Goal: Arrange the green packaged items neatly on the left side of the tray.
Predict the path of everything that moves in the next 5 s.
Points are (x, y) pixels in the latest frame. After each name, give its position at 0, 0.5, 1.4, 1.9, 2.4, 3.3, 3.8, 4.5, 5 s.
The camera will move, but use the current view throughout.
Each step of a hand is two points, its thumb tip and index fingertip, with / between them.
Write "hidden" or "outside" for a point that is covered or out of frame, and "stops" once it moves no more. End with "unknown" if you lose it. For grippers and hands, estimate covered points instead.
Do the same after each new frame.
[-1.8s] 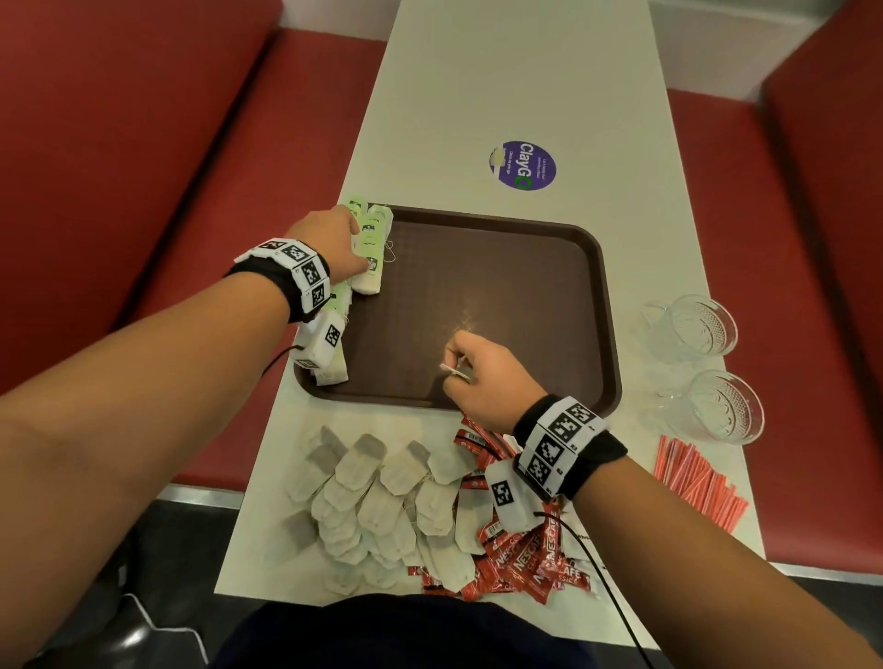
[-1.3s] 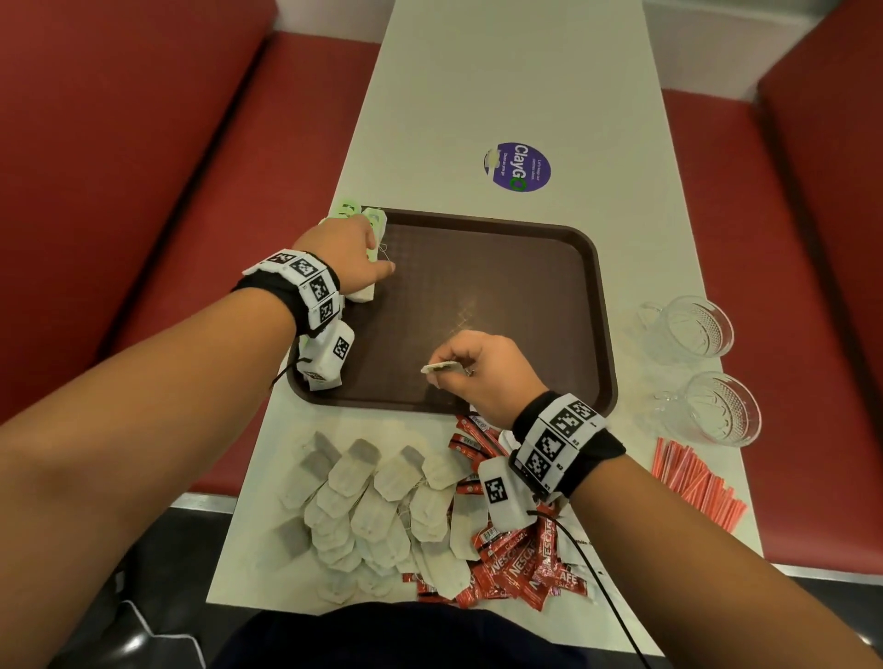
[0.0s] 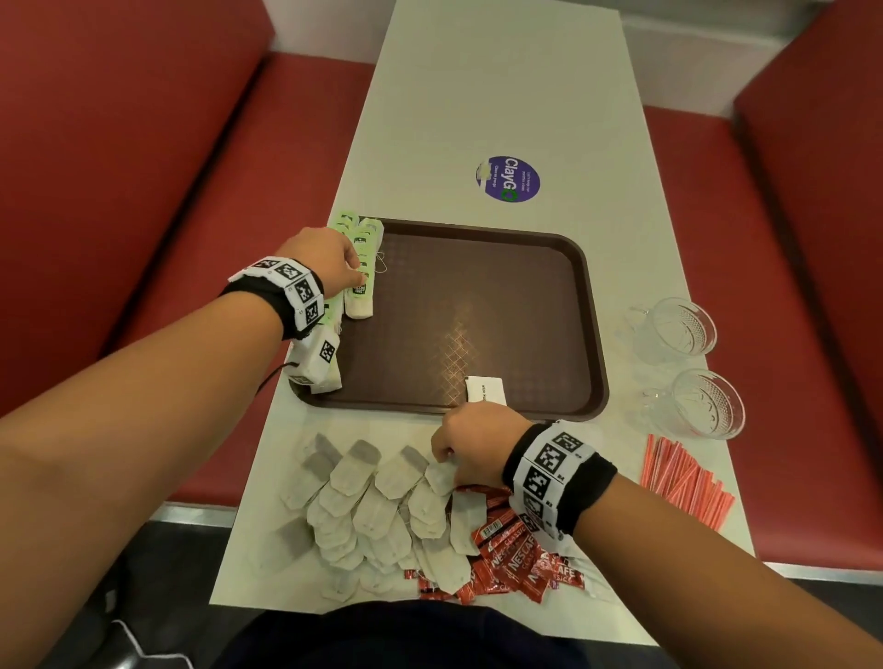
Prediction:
green-tagged tea bag: (441, 476) (443, 469) (439, 448) (410, 415) (423, 388) (431, 362) (413, 338) (355, 316) (352, 321)
green-tagged tea bag: (400, 472) (400, 472) (378, 471) (370, 411) (349, 339) hidden hidden hidden hidden
left hand: (363, 277)/(353, 272) (402, 310)/(389, 306) (396, 456)/(396, 451) (383, 416)/(382, 407) (356, 330)/(356, 320) (385, 301)/(364, 294) (405, 328)/(405, 321) (347, 297)/(348, 286) (385, 316)/(367, 308)
right hand: (452, 470)/(440, 459) (452, 465)/(449, 462) (428, 471)/(427, 441) (387, 422)/(391, 409) (413, 386)/(409, 395) (448, 369)/(427, 348) (424, 365)/(431, 335) (414, 529)/(415, 481) (418, 501)/(416, 475)

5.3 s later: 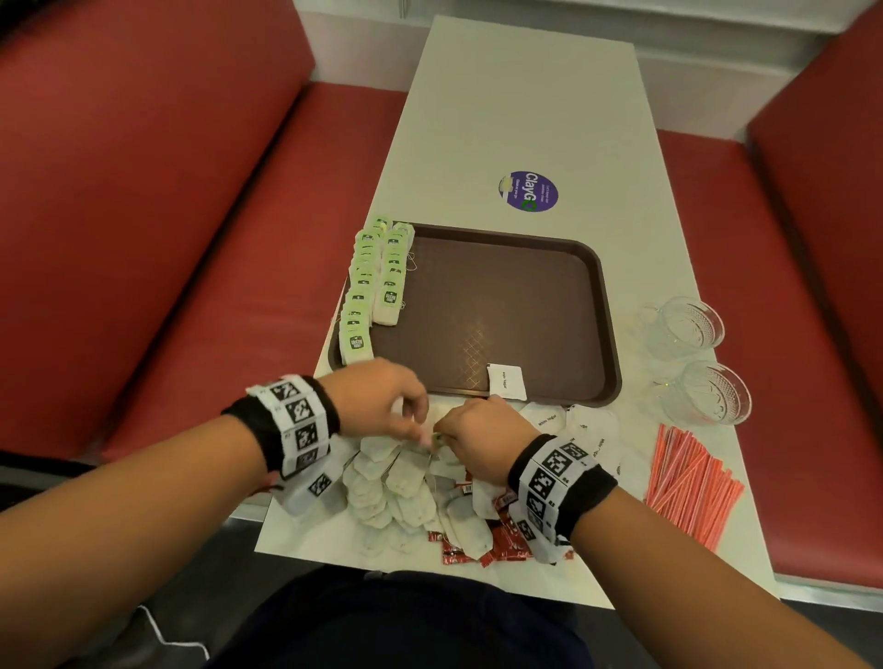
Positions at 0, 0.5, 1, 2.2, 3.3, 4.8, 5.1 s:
green-tagged tea bag: (441, 440) (453, 429) (443, 385) (454, 335) (399, 312) (381, 324) (381, 324)
green-tagged tea bag: (408, 469) (415, 463) (418, 378) (390, 315) hidden hidden hidden
green-tagged tea bag: hidden hidden hidden hidden hidden (451, 465) (455, 432)
left hand: (430, 444)/(417, 425) (414, 473)/(418, 461) (414, 365)/(423, 366) (383, 307)/(383, 293) (395, 302)/(396, 300) (385, 357)/(370, 349) (402, 476)/(412, 451)
right hand: (450, 433)/(447, 445) (446, 430)/(458, 429) (413, 397)/(430, 388) (451, 347)/(455, 334) (437, 395)/(440, 370) (449, 462)/(449, 462) (451, 436)/(462, 431)

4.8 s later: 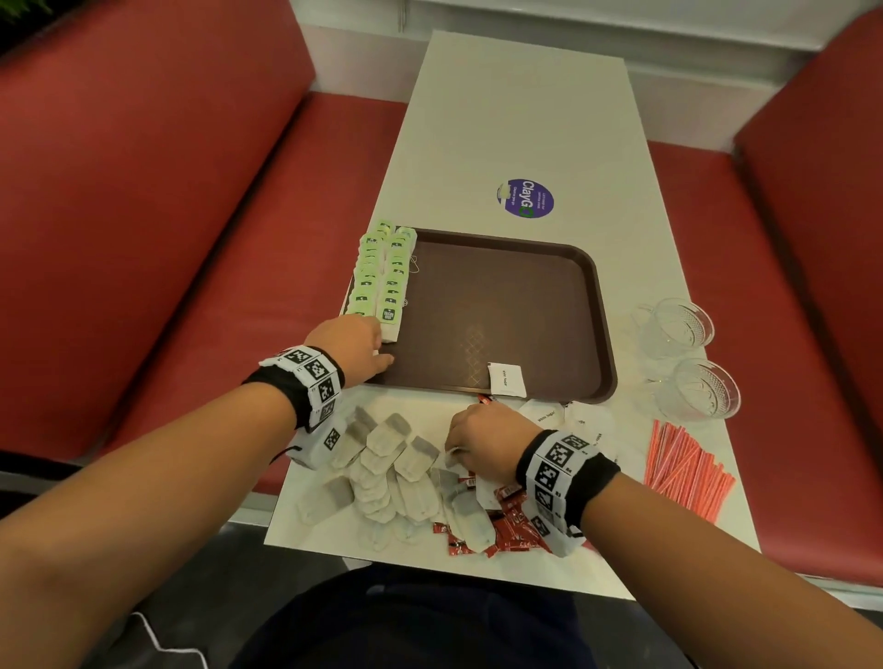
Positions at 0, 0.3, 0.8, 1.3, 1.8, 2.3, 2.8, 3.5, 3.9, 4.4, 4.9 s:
green-tagged tea bag: (454, 459) (458, 428) (459, 407) (436, 362) (444, 350) (443, 356) (432, 340) (386, 337) (393, 332) (386, 336) (386, 336)
green-tagged tea bag: (415, 459) (418, 458) (418, 413) (417, 353) (389, 330) (395, 334) (388, 325) hidden hidden hidden hidden
green-tagged tea bag: hidden hidden hidden (388, 433) (388, 433) (388, 433) (388, 433) (388, 433) (388, 433) (386, 434) (418, 386)
left hand: (390, 356)/(375, 348) (408, 469)/(417, 445) (421, 411)/(426, 408) (414, 341)/(420, 344) (387, 316)/(387, 315) (397, 343)/(388, 331) (382, 358)/(367, 341) (387, 329)/(387, 328) (396, 318)/(391, 301) (407, 332)/(382, 310) (386, 348)/(367, 343)
right hand: (452, 456)/(452, 457) (455, 430)/(465, 426) (455, 414)/(457, 405) (417, 366)/(427, 367) (443, 370)/(448, 356) (441, 373)/(451, 369) (429, 353)/(431, 353) (410, 423)/(407, 409) (401, 427)/(380, 409) (399, 429)/(390, 422) (421, 401)/(437, 394)

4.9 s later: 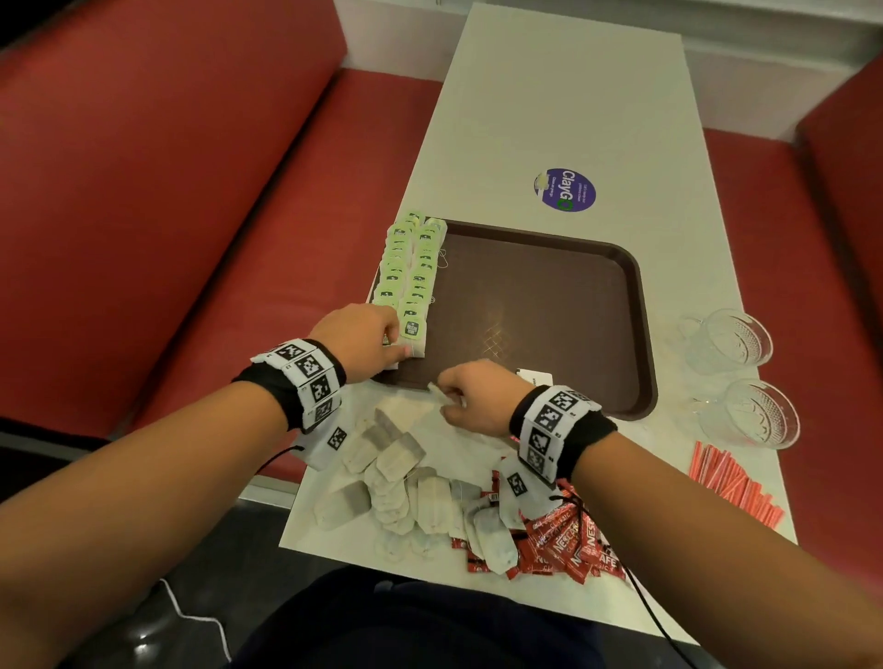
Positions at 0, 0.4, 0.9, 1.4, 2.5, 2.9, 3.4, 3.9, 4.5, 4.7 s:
green-tagged tea bag: (443, 395) (459, 407) (454, 399) (463, 365) (430, 358) (416, 337) (406, 359) stops
green-tagged tea bag: (400, 457) (399, 460) (429, 400) (420, 352) (409, 340) (411, 337) (412, 334) hidden hidden hidden
left hand: (410, 350)/(391, 343) (384, 482)/(404, 448) (424, 400)/(425, 399) (409, 340)/(408, 346) (403, 364)/(392, 338) (413, 339)/(414, 332) (400, 350)/(400, 348) (417, 343)/(400, 324) (406, 354)/(394, 346) (406, 356)/(393, 346)
right hand: (446, 409)/(463, 404) (462, 408)/(448, 398) (428, 419)/(435, 400) (445, 367)/(446, 363) (427, 367)/(426, 342) (417, 352)/(423, 342) (438, 356)/(431, 346) (437, 361)/(432, 365) (431, 364)/(427, 367) (429, 364)/(426, 367)

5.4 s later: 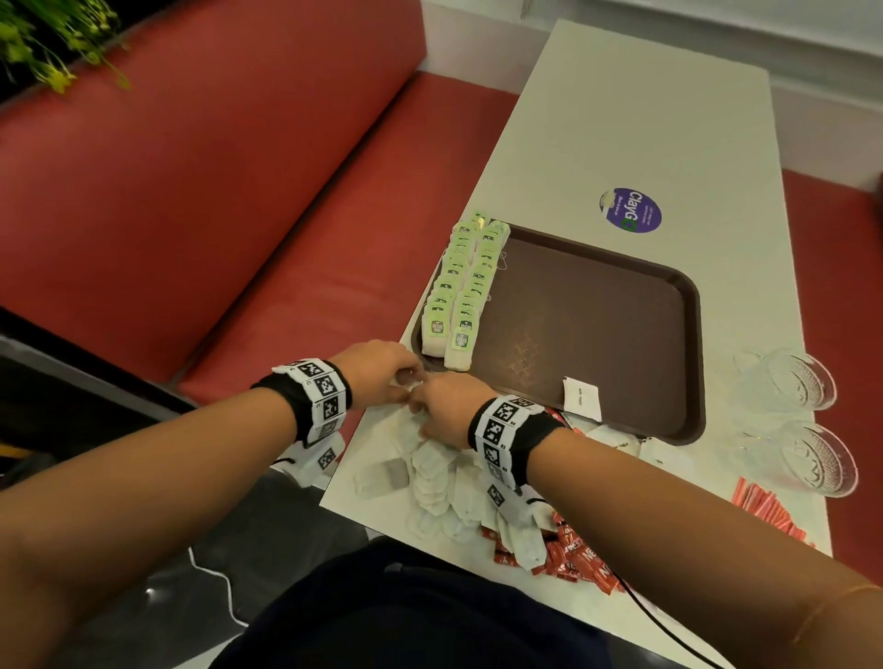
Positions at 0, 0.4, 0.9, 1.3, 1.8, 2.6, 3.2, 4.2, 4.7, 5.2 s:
green-tagged tea bag: (443, 412) (453, 414) (500, 397) (515, 401) (516, 375) (549, 339) (576, 305) (562, 277) (512, 254) (516, 254)
green-tagged tea bag: hidden hidden (443, 416) (448, 419) (491, 377) (530, 321) (519, 246) (521, 243) (522, 241) hidden
left hand: (408, 399)/(417, 381) (430, 420)/(439, 397) (432, 423)/(438, 401) (439, 424)/(445, 408) (490, 371)/(496, 367) (525, 324)/(533, 317) (519, 242)/(520, 234) (557, 274)/(555, 272) (513, 246)/(507, 234) (525, 246)/(504, 232)
right hand: (420, 430)/(414, 411) (469, 407)/(462, 405) (496, 406)/(487, 397) (497, 411)/(501, 399) (500, 369)/(501, 378) (519, 333)/(527, 336) (561, 308)/(570, 314) (559, 284)/(559, 280) (510, 402)/(514, 396) (520, 482)/(542, 456)

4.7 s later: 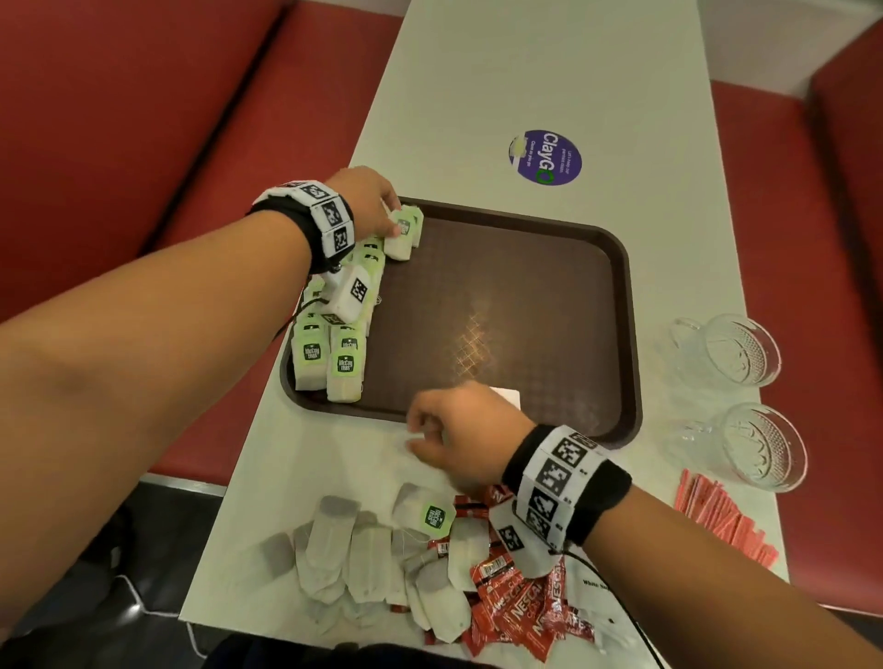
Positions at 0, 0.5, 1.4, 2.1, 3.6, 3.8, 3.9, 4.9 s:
green-tagged tea bag: (424, 510) (420, 509) (471, 446) (545, 532) (479, 302) (477, 308) (471, 311) (401, 245)
green-tagged tea bag: (468, 552) (468, 552) (468, 552) (467, 522) (402, 233) (403, 234) (406, 235) hidden
left hand: (401, 227)/(394, 210) (417, 223)/(390, 209) (416, 462)/(421, 452) (472, 508)/(481, 490) (393, 217)/(397, 211) (391, 221)/(388, 208) (402, 223)/(399, 212) (394, 229)/(397, 228)
right hand: (405, 442)/(413, 430) (431, 535)/(457, 494) (461, 453)/(445, 465) (524, 535)/(534, 524) (470, 307)/(474, 313) (467, 313)/(468, 316) (458, 314)/(461, 318) (426, 380)/(443, 357)

